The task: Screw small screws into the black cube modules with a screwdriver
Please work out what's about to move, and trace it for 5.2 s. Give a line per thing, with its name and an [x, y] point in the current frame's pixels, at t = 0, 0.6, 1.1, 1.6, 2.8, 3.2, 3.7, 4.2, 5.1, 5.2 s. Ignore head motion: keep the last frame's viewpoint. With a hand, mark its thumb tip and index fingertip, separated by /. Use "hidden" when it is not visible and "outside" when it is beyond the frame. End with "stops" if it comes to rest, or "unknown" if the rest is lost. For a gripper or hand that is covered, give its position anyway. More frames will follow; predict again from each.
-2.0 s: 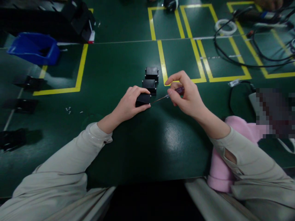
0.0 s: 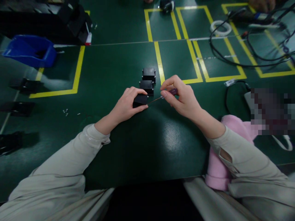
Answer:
screwdriver with dark red handle: [166, 95] [167, 95] [166, 95] [165, 96] [165, 97] [165, 97] [165, 97] [165, 98] [158, 96] [158, 96]
left hand: [147, 106]/[146, 95] [147, 106]/[146, 95] [146, 106]/[146, 95] [147, 106]/[146, 95] [147, 106]/[146, 95] [148, 107]/[147, 96] [147, 107]/[148, 96] [147, 108]/[149, 97] [145, 107]/[146, 104] [145, 107]/[146, 104]
right hand: [162, 93]/[163, 92] [164, 91]/[163, 92] [164, 92]/[163, 90] [162, 93]/[162, 91] [161, 94]/[161, 92] [162, 94]/[160, 91] [163, 93]/[161, 90] [163, 94]/[161, 90] [155, 93]/[153, 90] [156, 94]/[152, 92]

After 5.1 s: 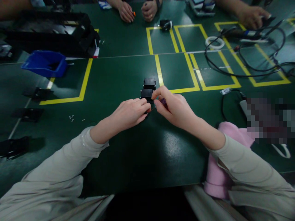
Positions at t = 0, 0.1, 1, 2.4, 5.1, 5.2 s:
screwdriver with dark red handle: [158, 104] [157, 105] [171, 98] [170, 98] [157, 88] [157, 88]
left hand: [145, 114]/[146, 111] [146, 114]/[146, 111] [145, 114]/[145, 114] [64, 123]/[62, 123] unknown
right hand: [155, 102]/[153, 99] [156, 103]/[153, 101] [171, 91]/[170, 92] [169, 90]/[169, 92] [152, 89]/[150, 88] [152, 89]/[150, 88]

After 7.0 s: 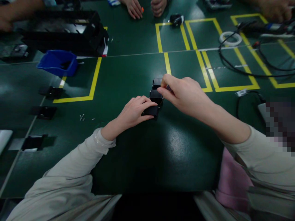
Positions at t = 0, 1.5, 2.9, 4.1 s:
screwdriver with dark red handle: [168, 90] [173, 97] [172, 98] [171, 98]
right hand: [161, 89]/[161, 88] [167, 93]/[168, 92] stops

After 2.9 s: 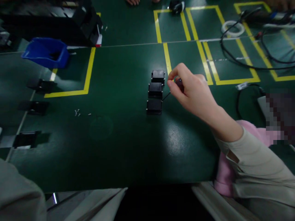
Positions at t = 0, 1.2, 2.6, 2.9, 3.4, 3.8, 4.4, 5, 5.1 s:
screwdriver with dark red handle: [173, 90] [172, 90] [181, 87] stops
right hand: [169, 83]/[167, 81] [168, 83]/[168, 82] [179, 83]/[178, 82] [179, 82]/[177, 82] [179, 83]/[178, 84] [177, 82]/[179, 84] [177, 83]/[178, 84] [177, 82]/[179, 85] [179, 82]/[178, 83]

